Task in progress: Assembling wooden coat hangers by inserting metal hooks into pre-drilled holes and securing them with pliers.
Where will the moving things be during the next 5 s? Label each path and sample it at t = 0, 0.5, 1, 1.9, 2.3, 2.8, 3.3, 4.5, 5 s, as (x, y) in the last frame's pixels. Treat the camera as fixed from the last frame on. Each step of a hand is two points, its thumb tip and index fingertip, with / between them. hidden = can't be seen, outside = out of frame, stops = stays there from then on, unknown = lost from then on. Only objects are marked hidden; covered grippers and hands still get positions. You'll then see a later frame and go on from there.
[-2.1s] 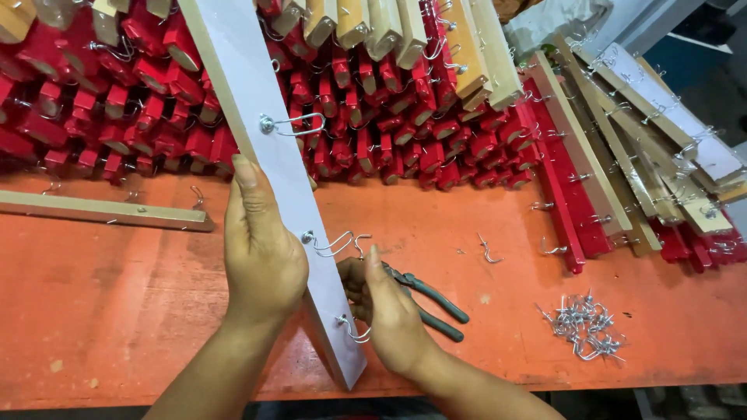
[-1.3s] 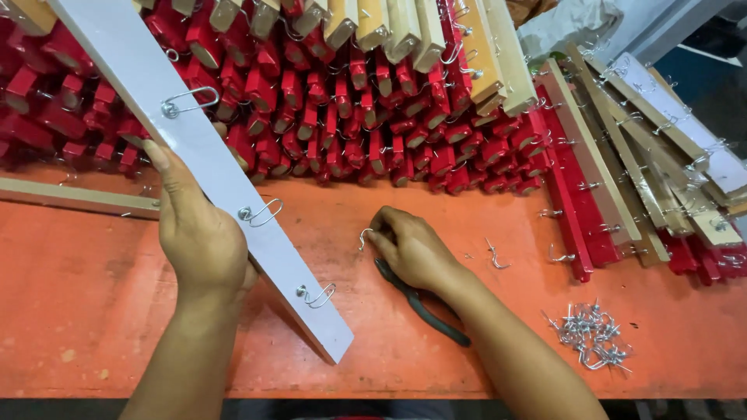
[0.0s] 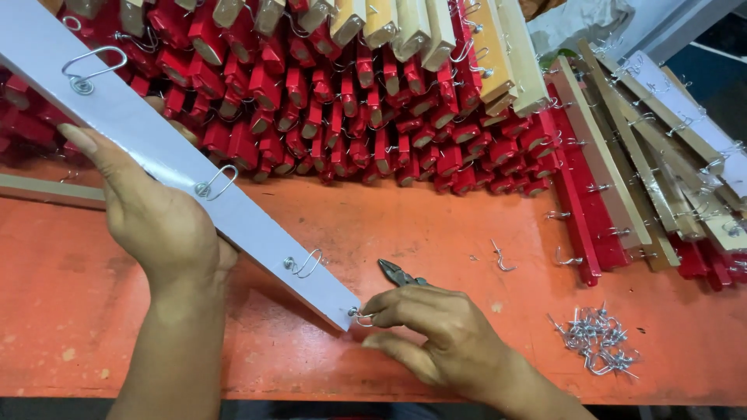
white-faced wooden hanger bar: (175, 163) (235, 141) (295, 147) (316, 160) (323, 174) (516, 169) (455, 241) (390, 305) (385, 305)
metal wire hook: (362, 316) (397, 307) (405, 332) (402, 352) (554, 282) (742, 57) (476, 65) (378, 166) (363, 175)
left hand: (81, 141)/(91, 114) (138, 101)/(233, 74) (218, 78)/(304, 68) (246, 88)/(328, 86) (211, 135)/(248, 95) (365, 213)/(409, 217) (313, 156)/(394, 194) (351, 116)/(392, 123) (411, 176)/(420, 160)
right hand: (365, 342)/(371, 326) (413, 301)/(380, 251) (412, 348)/(382, 292) (405, 371)/(371, 314) (556, 258)/(471, 260) (612, 150)/(591, 132) (475, 163)/(450, 188) (390, 230)/(384, 248) (373, 243)/(379, 254)

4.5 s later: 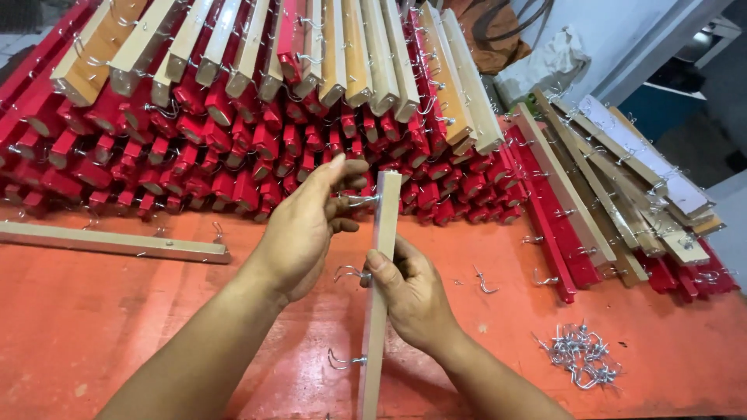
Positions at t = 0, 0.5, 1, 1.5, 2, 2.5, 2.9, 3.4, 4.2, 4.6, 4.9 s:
white-faced wooden hanger bar: (376, 321) (370, 320) (357, 324) (341, 325) (351, 325) (353, 323) (360, 322) (356, 326) (367, 318) (382, 311) (380, 312)
dark-handled pliers: (422, 323) (422, 323) (422, 323) (406, 308) (431, 255) (431, 245) (445, 234) (434, 240) (399, 278) (412, 274) (409, 274)
metal wire hook: (360, 201) (347, 208) (334, 217) (313, 218) (324, 220) (329, 217) (337, 220) (331, 221) (345, 210) (366, 197) (362, 199)
left hand: (335, 161)/(369, 166) (385, 206)/(394, 194) (387, 236)/(373, 199) (362, 245)/(356, 201) (375, 247)/(369, 210) (379, 246)/(375, 207) (389, 250)/(384, 209) (380, 248)/(372, 211) (392, 226)/(380, 199) (374, 199)/(343, 159) (348, 246)/(353, 250)
right hand: (372, 253)/(370, 272) (358, 266)/(365, 277) (350, 291)/(358, 293) (422, 333)/(430, 319) (454, 271)/(453, 297) (448, 249)/(449, 275) (455, 231)/(466, 260) (431, 222)/(479, 257) (406, 275)/(382, 289) (388, 309)/(387, 282) (382, 314)/(385, 288)

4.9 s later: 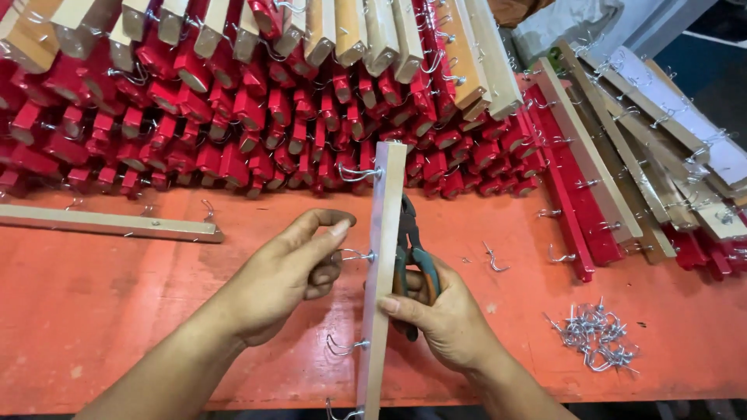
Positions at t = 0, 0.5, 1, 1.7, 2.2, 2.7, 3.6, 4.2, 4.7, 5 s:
white-faced wooden hanger bar: (378, 297) (374, 302) (352, 311) (336, 310) (337, 308) (333, 301) (427, 217) (409, 200) (347, 197) (334, 199)
dark-handled pliers: (410, 257) (405, 260) (389, 267) (420, 297) (418, 291) (373, 316) (454, 248) (441, 232) (425, 239) (450, 282)
metal wire hook: (357, 174) (351, 178) (317, 188) (295, 194) (298, 189) (293, 181) (419, 15) (383, 20) (252, 41) (224, 46)
left hand: (342, 228)/(348, 231) (339, 249)/(359, 233) (371, 303)/(380, 253) (364, 301)/(352, 264) (365, 291)/(354, 257) (358, 274)/(345, 246) (358, 247)/(375, 252) (389, 313)/(379, 227) (388, 302)/(376, 250) (385, 294)/(371, 246)
right hand: (380, 301)/(384, 271) (373, 308)/(380, 278) (354, 329)/(361, 258) (440, 305)/(447, 327) (423, 296)/(446, 320) (383, 306)/(376, 339) (406, 309)/(418, 276) (393, 304)/(412, 256) (418, 277)/(406, 264) (470, 312)/(451, 288)

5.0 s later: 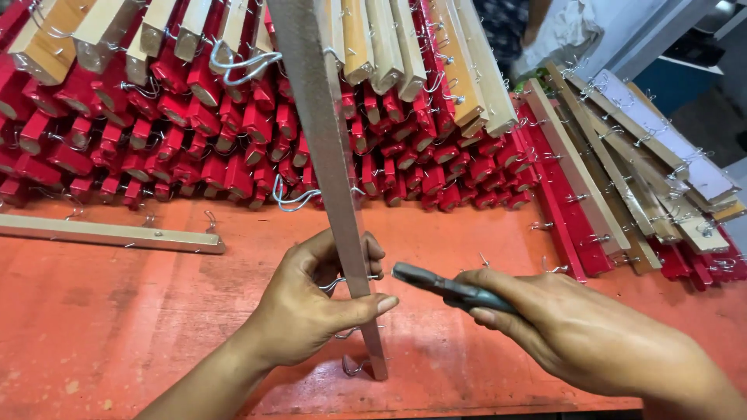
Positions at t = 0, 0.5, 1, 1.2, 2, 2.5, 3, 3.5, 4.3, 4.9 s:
white-faced wooden hanger bar: (342, 210) (367, 212) (353, 209) (356, 210) (391, 266) (455, 247) (368, 319) (361, 324) (371, 332) (360, 326)
dark-handled pliers: (453, 291) (452, 293) (435, 287) (417, 312) (470, 281) (519, 174) (400, 293) (393, 299) (444, 322) (429, 327)
metal wire hook: (243, 64) (290, 62) (271, 46) (274, 44) (244, 111) (251, 347) outside outside outside hidden
left hand: (392, 302)/(378, 256) (403, 305)/(389, 267) (394, 295)/(381, 251) (396, 290)/(380, 246) (403, 266)/(383, 246) (416, 376)/(410, 376) (275, 224)/(349, 203) (357, 224)/(373, 233) (384, 260)/(386, 237) (371, 255)/(373, 241)
right hand: (474, 319)/(454, 297) (476, 320)/(464, 315) (453, 284)/(483, 319) (437, 304)/(433, 347) (426, 362)/(432, 256) (480, 248)/(438, 236) (371, 324)/(370, 312) (371, 334)/(372, 328) (456, 332)/(453, 351) (429, 304)/(455, 372)

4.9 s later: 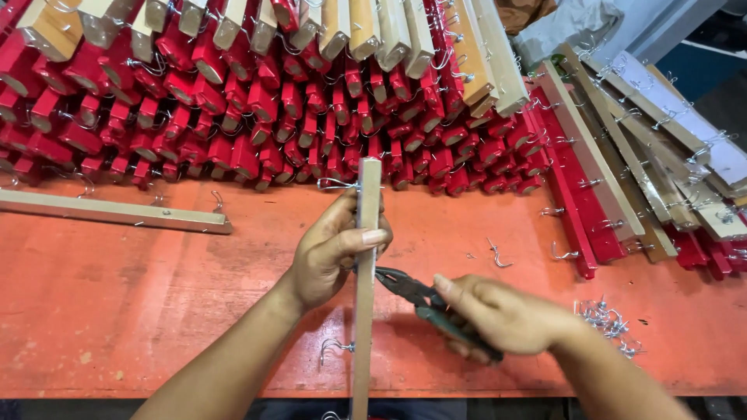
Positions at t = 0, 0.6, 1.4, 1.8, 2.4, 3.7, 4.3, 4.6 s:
white-faced wooden hanger bar: (364, 303) (374, 303) (395, 313) (388, 310) (373, 326) (354, 303) (347, 289) (343, 284)
dark-handled pliers: (434, 307) (414, 303) (431, 312) (421, 312) (468, 254) (388, 262) (399, 263) (400, 269)
left hand: (376, 233)/(379, 220) (388, 217)/(400, 198) (435, 103)/(430, 170) (443, 136)/(389, 169) (403, 169)/(385, 197) (340, 126)/(362, 171) (319, 131)/(355, 135) (315, 122)/(346, 126)
right hand: (435, 283)/(460, 353) (413, 312)/(389, 319) (397, 353)/(378, 310) (388, 354)/(371, 315) (488, 269)/(468, 284) (399, 252)/(378, 292) (397, 284)/(406, 252) (389, 305)/(395, 273)

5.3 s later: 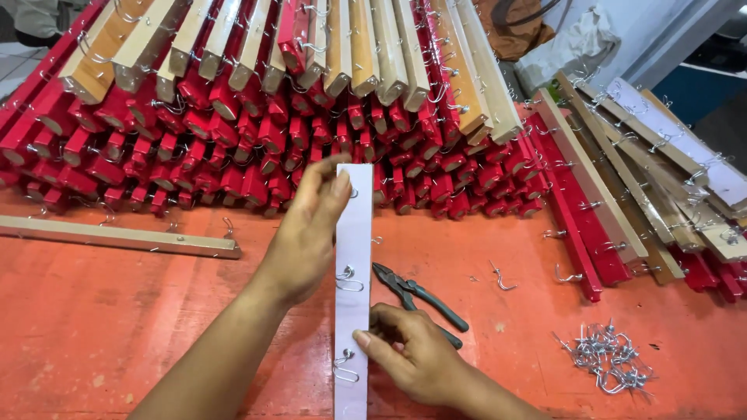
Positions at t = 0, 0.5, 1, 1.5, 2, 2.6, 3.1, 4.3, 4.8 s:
left hand: (342, 180)/(354, 163) (359, 244)/(370, 259) (363, 245)/(366, 270) (355, 241)/(358, 269) (356, 243)/(355, 272) (355, 245)/(357, 273) (356, 244)/(354, 275) stops
right hand: (357, 334)/(368, 348) (397, 245)/(388, 268) (373, 244)/(375, 264) (374, 243)/(367, 255) (373, 248)/(367, 248) (369, 253)/(367, 251) (368, 248)/(366, 264) (371, 248)/(366, 258) (377, 243)/(373, 266)

